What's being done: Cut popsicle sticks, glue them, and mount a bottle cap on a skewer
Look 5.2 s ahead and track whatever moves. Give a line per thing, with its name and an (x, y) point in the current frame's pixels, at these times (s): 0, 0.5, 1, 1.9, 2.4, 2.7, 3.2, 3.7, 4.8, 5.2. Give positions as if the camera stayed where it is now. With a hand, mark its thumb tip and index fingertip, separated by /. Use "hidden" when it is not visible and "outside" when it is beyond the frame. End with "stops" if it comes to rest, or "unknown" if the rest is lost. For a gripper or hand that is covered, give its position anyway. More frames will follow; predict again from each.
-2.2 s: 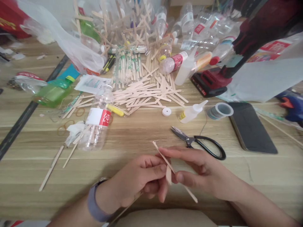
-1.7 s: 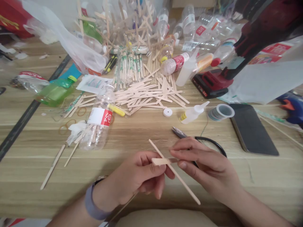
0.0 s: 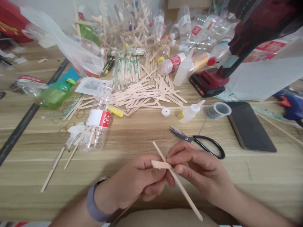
skewer with crossed popsicle sticks: (169, 167) (163, 157) (156, 122) (167, 115) (173, 108) (172, 114) (180, 93) (182, 96) (157, 135) (143, 128)
white bottle cap: (165, 112) (165, 112) (165, 112) (165, 112) (161, 121) (158, 127) (157, 185) (160, 181) (149, 162) (140, 148)
small glue bottle with yellow label: (189, 112) (189, 112) (189, 112) (189, 112) (189, 112) (189, 112) (189, 112) (189, 112) (189, 112) (153, 123)
left hand: (172, 164)/(169, 185) (165, 157)/(164, 174) (162, 128)/(163, 136) (161, 109)/(164, 105) (165, 119)/(167, 116) (160, 130)/(160, 127) (162, 195)/(163, 179) (165, 188)/(164, 177) (150, 156)/(152, 154) (138, 142)/(144, 142)

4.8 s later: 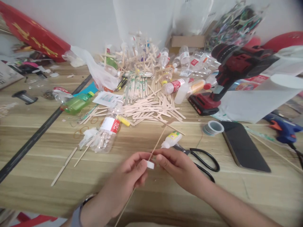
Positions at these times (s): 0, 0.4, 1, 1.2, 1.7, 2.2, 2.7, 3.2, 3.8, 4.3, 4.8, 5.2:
skewer with crossed popsicle sticks: (158, 142) (147, 134) (149, 130) (151, 132) (164, 143) (167, 146) (165, 154) (166, 164) (167, 167) (168, 165) (159, 155) (159, 155)
white bottle cap: (150, 165) (144, 150) (145, 146) (147, 147) (155, 158) (159, 157) (155, 169) (154, 174) (155, 175) (156, 175) (152, 166) (148, 159)
small glue bottle with yellow label: (171, 140) (156, 133) (199, 120) (198, 123) stops
left hand: (151, 157)/(152, 159) (143, 144)/(147, 147) (143, 138)/(148, 144) (146, 139)/(149, 146) (157, 148)/(159, 158) (161, 149)/(160, 164) (165, 156)/(163, 170) (169, 158)/(165, 172) (171, 161)/(165, 174) (172, 159)/(166, 172) (158, 156)/(162, 156) (149, 156)/(160, 150)
right hand: (153, 157)/(146, 162) (170, 139)/(156, 132) (192, 123)/(196, 120) (193, 127)/(197, 121) (206, 128)/(200, 124) (188, 136)/(179, 133) (169, 154)/(165, 154) (166, 161)/(167, 166) (169, 160)/(166, 167) (170, 159)/(167, 166) (171, 159)/(166, 162) (167, 163)/(165, 168)

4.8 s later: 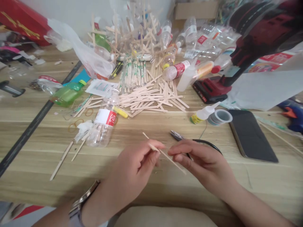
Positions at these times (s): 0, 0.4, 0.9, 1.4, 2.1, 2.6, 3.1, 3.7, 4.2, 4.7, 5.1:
skewer with crossed popsicle sticks: (160, 151) (159, 151) (159, 149) (159, 148) (156, 147) (158, 149) (156, 147) (156, 146) (158, 146) (163, 151) (166, 154)
white bottle cap: (151, 163) (148, 156) (143, 147) (143, 147) (140, 145) (142, 146) (139, 144) (141, 145) hidden hidden hidden
left hand: (159, 152)/(163, 151) (148, 153)/(161, 145) (154, 155)/(163, 146) (155, 156)/(163, 146) (149, 152)/(158, 143) (154, 156)/(161, 147) (150, 152)/(158, 144) (151, 153)/(160, 143) (149, 148)/(159, 139) (157, 151)/(161, 154) (157, 156)/(165, 159)
right hand: (173, 156)/(168, 158) (169, 159)/(166, 164) (169, 155)/(170, 167) (167, 154)/(172, 169) (168, 154)/(169, 168) (167, 159)/(167, 170) (167, 156)/(163, 163) (172, 154)/(175, 161) (197, 129)/(197, 142) (174, 151)/(166, 144) (169, 166)/(162, 145)

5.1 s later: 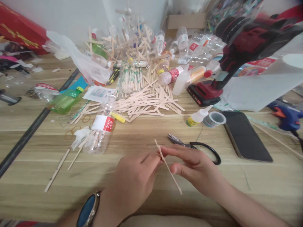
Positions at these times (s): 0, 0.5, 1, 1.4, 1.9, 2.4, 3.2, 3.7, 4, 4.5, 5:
skewer with crossed popsicle sticks: (163, 158) (164, 161) (164, 163) (168, 171) (165, 165) (164, 161) (164, 162) (164, 163) (164, 163) (164, 161) (163, 158)
left hand: (155, 161)/(163, 163) (157, 164)/(161, 176) (159, 162)/(162, 176) (165, 168)/(162, 176) (167, 169)/(162, 176) (162, 164)/(161, 169) (158, 165)/(163, 171) (156, 165)/(164, 173) (157, 165)/(164, 174) (158, 163)/(163, 174) unknown
right hand: (166, 170)/(158, 149) (165, 179)/(165, 151) (165, 183)/(164, 151) (166, 181)/(165, 149) (168, 198)/(161, 140) (167, 200)/(159, 139) (167, 202)/(158, 143) (168, 210)/(161, 142) (167, 208)/(162, 142) (166, 197)/(155, 141) (170, 179)/(157, 140)

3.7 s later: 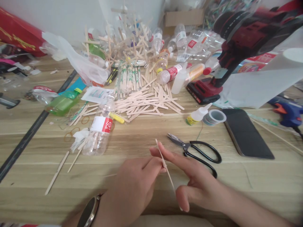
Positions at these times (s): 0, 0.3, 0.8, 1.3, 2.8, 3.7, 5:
skewer with crossed popsicle sticks: (164, 163) (164, 163) (163, 162) (162, 160) (146, 152) (151, 150) (151, 150)
white bottle cap: hidden hidden hidden hidden (154, 136) (155, 123) (155, 123)
right hand: (168, 212)/(160, 143) (168, 210)/(161, 142) (166, 199)/(154, 141) (170, 180)/(156, 140) (182, 136)/(174, 126) (167, 156)/(158, 152) (163, 165)/(155, 163)

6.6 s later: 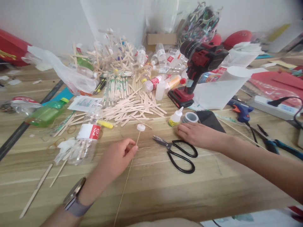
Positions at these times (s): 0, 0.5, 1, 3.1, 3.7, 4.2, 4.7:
thin green thread: hidden (177, 133) (180, 133) hidden hidden (137, 161) (151, 153)
gray thread spool: (190, 118) (190, 118) (190, 118) (194, 123) (191, 122) stops
left hand: (135, 147)/(135, 149) (134, 145)/(134, 146) (180, 141)/(183, 132) unknown
right hand: (181, 132)/(177, 136) (179, 134)/(180, 138) (181, 132)/(182, 132) (198, 126)/(199, 125) (151, 223)/(137, 198) (169, 158)/(165, 162) (173, 150)/(169, 157)

